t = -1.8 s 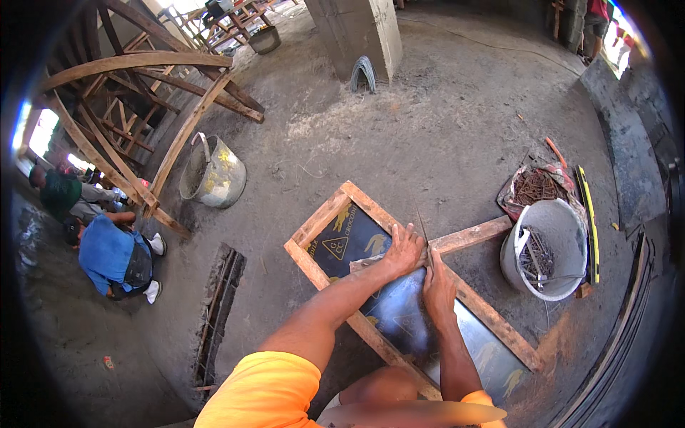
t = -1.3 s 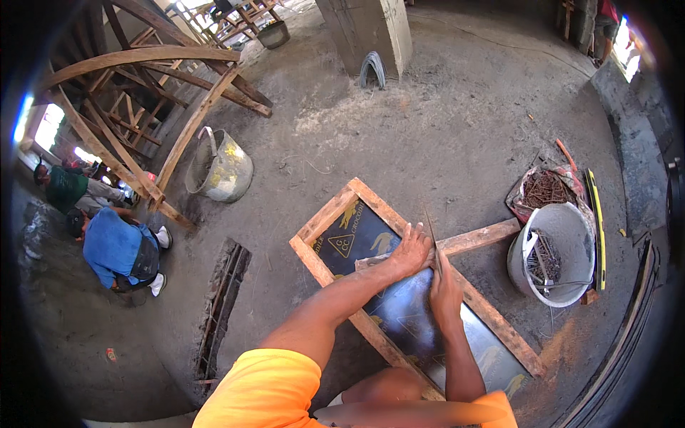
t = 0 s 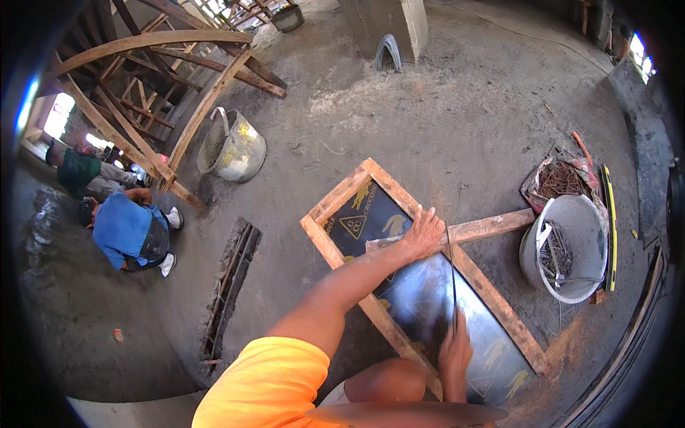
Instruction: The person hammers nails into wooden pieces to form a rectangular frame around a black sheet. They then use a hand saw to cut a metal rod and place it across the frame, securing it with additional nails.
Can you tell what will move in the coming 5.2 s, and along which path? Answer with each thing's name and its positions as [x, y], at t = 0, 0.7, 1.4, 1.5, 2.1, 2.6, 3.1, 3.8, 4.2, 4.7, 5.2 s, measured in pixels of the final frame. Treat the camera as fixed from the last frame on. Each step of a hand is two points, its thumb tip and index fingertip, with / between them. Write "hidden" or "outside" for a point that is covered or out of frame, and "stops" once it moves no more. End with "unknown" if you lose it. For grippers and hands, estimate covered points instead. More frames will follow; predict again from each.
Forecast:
hand saw: [454, 287] [453, 313] [444, 231] [446, 239] [450, 268] [448, 242] [444, 238] [453, 320] [449, 249] [448, 233] [448, 225]
right hand: [451, 332]/[462, 311] [449, 356]/[463, 337] [446, 262]/[454, 242] [445, 283]/[456, 262] [447, 312]/[458, 292] [447, 293]/[457, 271] [442, 284]/[452, 264] [447, 347]/[460, 326] [446, 301]/[459, 279] [448, 283]/[458, 262] [448, 268]/[457, 247]

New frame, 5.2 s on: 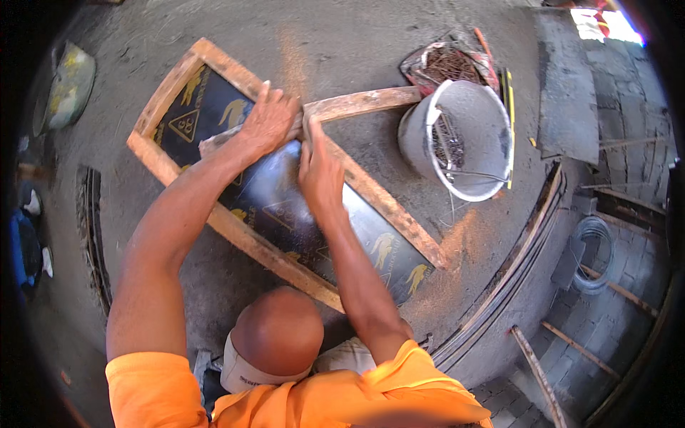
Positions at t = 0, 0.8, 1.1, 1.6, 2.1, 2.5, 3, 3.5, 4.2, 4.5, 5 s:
hand saw: [303, 105] [325, 216] [298, 96] [303, 103] [308, 153] [302, 95] [302, 95] [305, 107] [310, 125] [321, 165] [325, 190]
right hand: [308, 159]/[318, 131] [329, 262]/[339, 234] [304, 168]/[315, 140] [309, 153]/[319, 125] [319, 214]/[331, 189] [310, 153]/[320, 126] [313, 160]/[323, 132] [314, 173]/[324, 146] [319, 193]/[328, 168] [328, 217]/[337, 192] [331, 236]/[342, 207]

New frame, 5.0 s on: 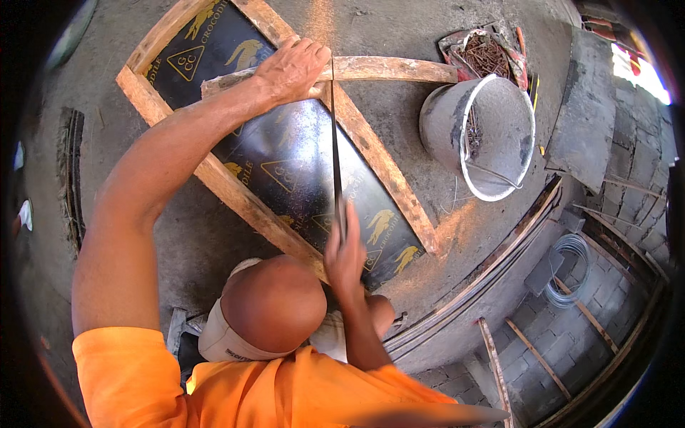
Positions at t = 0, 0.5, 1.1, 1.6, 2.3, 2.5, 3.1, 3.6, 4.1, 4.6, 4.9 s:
hand saw: [335, 155] [337, 179] [335, 133] [334, 169] [326, 61] [326, 145] [335, 171] [335, 166] [332, 132] [332, 97] [333, 124]
right hand: [333, 206]/[351, 178] [337, 230]/[352, 203] [333, 188]/[347, 161] [333, 215]/[347, 187] [318, 130]/[336, 103] [320, 211]/[338, 184] [328, 224]/[351, 196] [333, 226]/[351, 197] [330, 204]/[346, 178] [326, 160]/[344, 133] [329, 178]/[349, 150]

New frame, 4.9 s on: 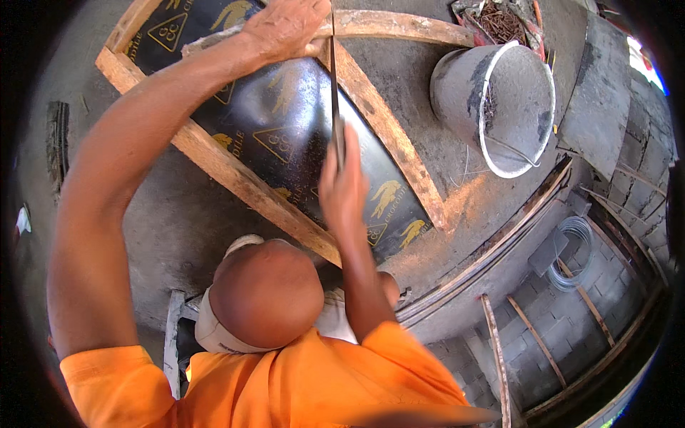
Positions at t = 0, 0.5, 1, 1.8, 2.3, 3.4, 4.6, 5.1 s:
hand saw: [334, 86] [335, 130] [334, 154] [334, 24] [333, 23] [335, 30] [330, 18] [461, 332]
short wooden piece: hidden hidden hidden hidden hidden [245, 42] [254, 31] [300, 11]
long wooden plank: [339, 24] [339, 24] [340, 23] [345, 21] [344, 21] [405, 22] stops
left hand: [316, 45]/[311, 18] [313, 48]/[311, 17] [309, 46]/[307, 20] [313, 42]/[315, 13] [316, 41]/[317, 11] [311, 45]/[313, 15] [308, 46]/[302, 19] [310, 26]/[311, 10]
right hand: [330, 147]/[352, 115] [333, 189]/[349, 158] [332, 210]/[350, 181] [327, 83]/[348, 54] [330, 95]/[352, 64] [330, 106]/[351, 79] [312, 107]/[337, 75] [424, 339]/[446, 343]

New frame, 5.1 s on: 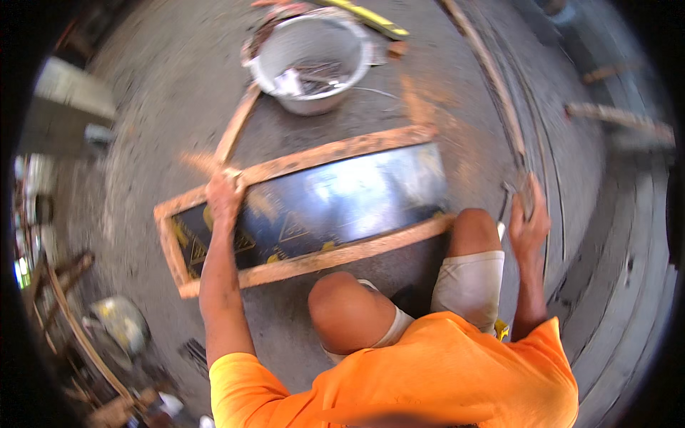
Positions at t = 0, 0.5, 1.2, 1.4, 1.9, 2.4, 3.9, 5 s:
hand saw: [519, 155] [529, 241] [518, 243] stops
claw hammer with white handle: [502, 219] [502, 219] [502, 219] [502, 219] [502, 219] [502, 219] [476, 230] [491, 217]
short wooden piece: [228, 182] [316, 163] [449, 180] [441, 181] [437, 170] [436, 171] stops
left hand: [240, 179]/[230, 175] [325, 118]/[312, 106] [452, 139]/[441, 141] [441, 158]/[428, 155] [442, 231]/[427, 211] [442, 230]/[429, 216] [448, 205]/[429, 185] [444, 207]/[422, 181]
right hand: [514, 200]/[530, 178] [521, 270]/[528, 265] [452, 187]/[452, 166] [441, 184]/[439, 177] [437, 170]/[437, 163] [435, 170]/[437, 160] [468, 237]/[476, 231] [477, 224]/[490, 209]

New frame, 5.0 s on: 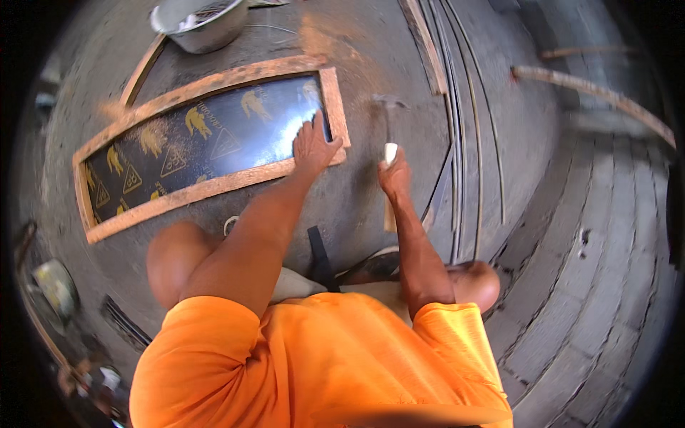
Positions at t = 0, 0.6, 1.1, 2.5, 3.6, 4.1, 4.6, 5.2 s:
claw hammer with white handle: [390, 148] [367, 174] [372, 137] [374, 112] [386, 158] [375, 172] [370, 176] [366, 133]
short wooden piece: [334, 107] [330, 108] [330, 108] [305, 113] stops
left hand: [339, 141]/[316, 114] [332, 131]/[317, 107] [334, 132]/[316, 110] [309, 122]/[290, 105] [305, 123]/[286, 109] [308, 122]/[287, 107] stops
right hand: [381, 162]/[398, 147] [362, 189]/[372, 171] [361, 156]/[373, 139] [348, 140]/[359, 121] [359, 201]/[374, 175] [356, 215]/[368, 186] [352, 218]/[363, 188] [344, 171]/[356, 146]

